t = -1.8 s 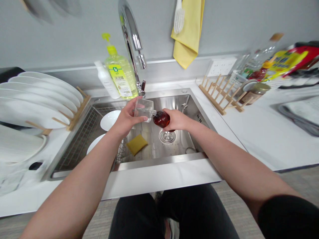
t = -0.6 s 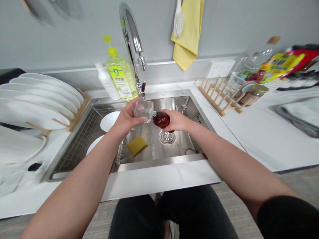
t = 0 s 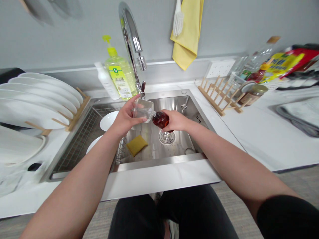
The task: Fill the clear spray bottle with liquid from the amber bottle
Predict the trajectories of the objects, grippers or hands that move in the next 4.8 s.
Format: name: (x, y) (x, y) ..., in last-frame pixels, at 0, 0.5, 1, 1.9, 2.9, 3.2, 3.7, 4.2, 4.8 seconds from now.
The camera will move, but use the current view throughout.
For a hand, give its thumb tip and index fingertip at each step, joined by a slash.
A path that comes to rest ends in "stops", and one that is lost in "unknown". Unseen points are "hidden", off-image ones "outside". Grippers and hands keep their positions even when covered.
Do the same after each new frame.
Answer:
left hand: (147, 121)/(140, 97) (147, 121)/(139, 101) (147, 121)/(140, 100) (147, 121)/(141, 100) (148, 122)/(142, 100) (148, 122)/(142, 100) stops

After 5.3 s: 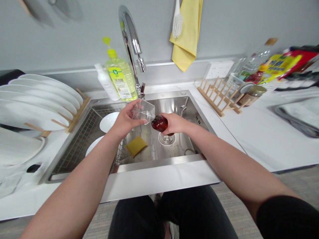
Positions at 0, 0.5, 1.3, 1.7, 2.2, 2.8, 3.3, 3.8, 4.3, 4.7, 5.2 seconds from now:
clear square bottle: (145, 112) (144, 111) (143, 110) (139, 110) (138, 112) (145, 121) (132, 188) (137, 182) (136, 184) stops
amber bottle: (160, 123) (160, 122) (161, 119) (163, 115) (171, 110) (228, 155) (214, 160) (213, 157) stops
left hand: (147, 123)/(142, 101) (148, 122)/(141, 101) (147, 119)/(138, 104) (143, 113)/(139, 105) (130, 107)/(142, 106) (144, 128)/(149, 114) (141, 206)/(134, 178) (145, 201)/(133, 172) (143, 206)/(128, 163) (73, 221)/(75, 194) (27, 190)/(15, 192)
right hand: (163, 135)/(158, 121) (162, 134)/(160, 121) (161, 131)/(159, 118) (160, 128)/(159, 111) (158, 128)/(164, 102) (221, 178)/(228, 149) (216, 194)/(221, 157) (214, 190)/(216, 161) (228, 198)/(239, 150) (236, 232)/(232, 211) (215, 227)/(208, 211)

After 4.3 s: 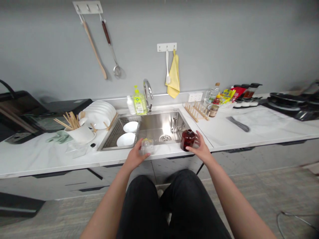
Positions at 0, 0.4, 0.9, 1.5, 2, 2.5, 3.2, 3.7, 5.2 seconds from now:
white spray pump head: (90, 150) (90, 150) (92, 151) (93, 151) (90, 151) (125, 148) (146, 140) (149, 142) (150, 143)
left hand: (151, 153)/(143, 139) (124, 153)/(121, 148) (98, 148)/(91, 150) (99, 149)/(93, 150) (94, 149)/(90, 151) (125, 150)/(122, 147) (144, 141)/(146, 141) (148, 144)/(150, 141) (149, 144)/(150, 143)
right hand: (186, 146)/(195, 131) (199, 176)/(199, 169) (190, 178)/(188, 175) (186, 144)/(193, 127) (193, 148)/(201, 141) (147, 159)/(149, 137) (146, 155)/(147, 140) stops

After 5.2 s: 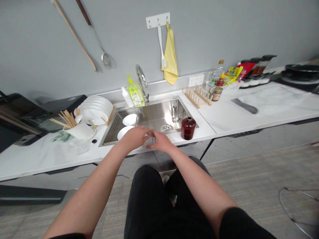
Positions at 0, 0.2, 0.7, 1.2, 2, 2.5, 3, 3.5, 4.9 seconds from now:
clear square bottle: (151, 139) (149, 140) (149, 139) (147, 138) (78, 154) (76, 152) stops
white spray pump head: (149, 135) (146, 135) (146, 135) (145, 136) (73, 154) (70, 151) stops
small black bottle cap: (94, 141) (94, 141) (94, 141) (94, 141) (94, 141) (94, 141) (97, 141) (99, 142) (185, 120)
left hand: (147, 136)/(149, 135) (145, 137)/(152, 132) (146, 137)/(149, 130) (153, 143)/(141, 131) (86, 155)/(71, 157) (84, 152)/(68, 153) (100, 144)/(97, 137) (100, 143)/(99, 140) (188, 120)/(188, 119)
right hand: (146, 147)/(146, 132) (146, 148)/(146, 131) (145, 148)/(146, 132) (151, 145)/(147, 132) (147, 148)/(145, 130) (147, 148)/(145, 131) (147, 148)/(145, 132) (147, 147)/(144, 134) (181, 133)/(185, 121)

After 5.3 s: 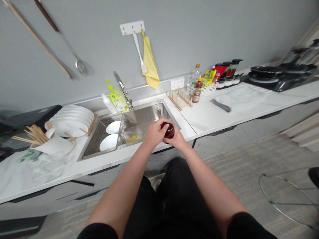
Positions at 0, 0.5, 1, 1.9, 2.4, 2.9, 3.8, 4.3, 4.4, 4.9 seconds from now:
amber bottle: (168, 130) (165, 151) (154, 164) (121, 171) hidden hidden (50, 165) (53, 167) (54, 166) (71, 169)
small black bottle cap: (164, 125) (163, 142) (146, 160) (115, 163) hidden hidden (34, 161) (43, 162) (45, 162) (56, 164)
left hand: (168, 124)/(169, 123) (159, 141)/(159, 136) (150, 160)/(149, 151) (128, 176)/(116, 159) unknown
right hand: (162, 139)/(166, 125) (157, 160)/(160, 142) (146, 176)/(149, 155) (125, 186)/(124, 157) (163, 154)/(160, 144) (164, 154)/(161, 143) (160, 131)/(163, 123) (161, 131)/(164, 124) (160, 131)/(164, 124) (154, 147)/(153, 138)

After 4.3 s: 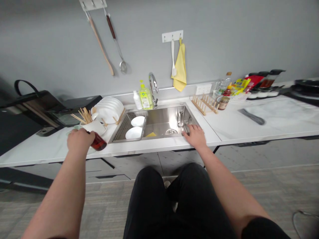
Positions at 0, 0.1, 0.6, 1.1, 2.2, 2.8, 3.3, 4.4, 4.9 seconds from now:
amber bottle: (97, 141) (97, 141) (114, 144) (175, 169) (174, 173) (174, 164) (187, 140) (216, 124) (215, 123)
small black bottle cap: (94, 135) (96, 135) (105, 137) (171, 164) (168, 169) (168, 157) (144, 137) (154, 140) (142, 140)
left hand: (98, 128)/(91, 134) (98, 129)/(87, 135) (113, 135)/(106, 138) (175, 164)/(175, 159) (173, 168)/(178, 158) (170, 157)/(173, 151) (148, 137)/(148, 136) (155, 142)/(155, 137) (144, 142)/(145, 137)
right hand: (184, 131)/(187, 125) (183, 131)/(187, 125) (178, 143)/(177, 135) (169, 183)/(168, 158) (166, 188)/(164, 160) (167, 180)/(167, 152) (179, 149)/(184, 132) (207, 128)/(217, 118) (208, 128)/(223, 115)

